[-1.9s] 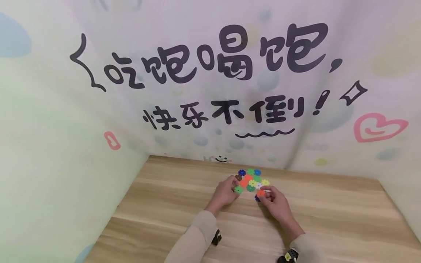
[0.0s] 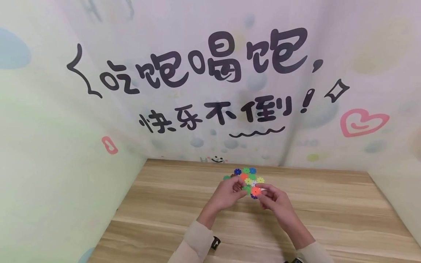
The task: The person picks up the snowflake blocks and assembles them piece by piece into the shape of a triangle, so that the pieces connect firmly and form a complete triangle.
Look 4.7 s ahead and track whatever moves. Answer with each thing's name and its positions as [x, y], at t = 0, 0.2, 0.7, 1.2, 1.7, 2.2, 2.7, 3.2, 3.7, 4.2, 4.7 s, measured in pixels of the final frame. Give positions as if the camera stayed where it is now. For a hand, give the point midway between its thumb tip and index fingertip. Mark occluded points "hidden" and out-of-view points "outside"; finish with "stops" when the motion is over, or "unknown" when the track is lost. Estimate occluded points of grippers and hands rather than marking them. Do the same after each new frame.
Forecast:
light green snowflake block: [248, 190] [248, 190] [249, 191] [246, 195] [242, 195] [238, 193] [239, 194] [237, 194] [237, 195] [237, 199] [237, 199]
orange snowflake block: [256, 191] [255, 192] [256, 192] [254, 197] [250, 197] [246, 194] [246, 195] [245, 196] [244, 197] [243, 201] [244, 201]
left hand: [246, 190] [246, 189] [247, 191] [246, 195] [243, 195] [238, 193] [238, 194] [237, 195] [237, 197] stops

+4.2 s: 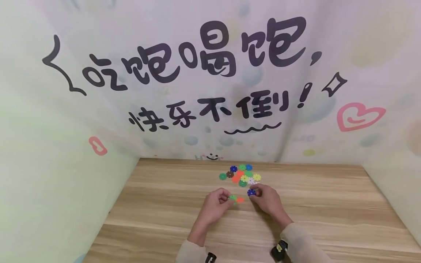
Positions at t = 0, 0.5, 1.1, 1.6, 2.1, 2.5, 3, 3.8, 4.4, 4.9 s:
dark blue snowflake block: [251, 192] [252, 193] [252, 195] [252, 198] [250, 199] [250, 199] [248, 199] stops

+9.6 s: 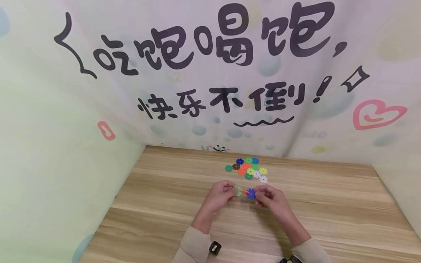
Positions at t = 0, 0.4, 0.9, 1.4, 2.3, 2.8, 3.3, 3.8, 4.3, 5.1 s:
right hand: [254, 191] [253, 192] [263, 178] [266, 176] [263, 174] [263, 174] [262, 177] [262, 178] stops

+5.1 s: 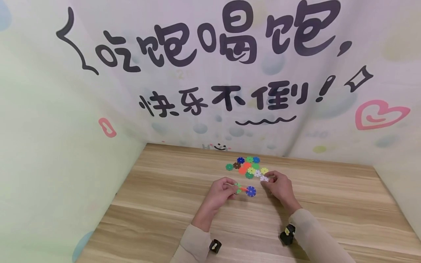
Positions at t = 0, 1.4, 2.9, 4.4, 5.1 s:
white snowflake block: [264, 178] [267, 189] [261, 191] [258, 186] [257, 187]
right hand: [263, 179] [266, 186] [259, 190] [261, 184] [270, 164]

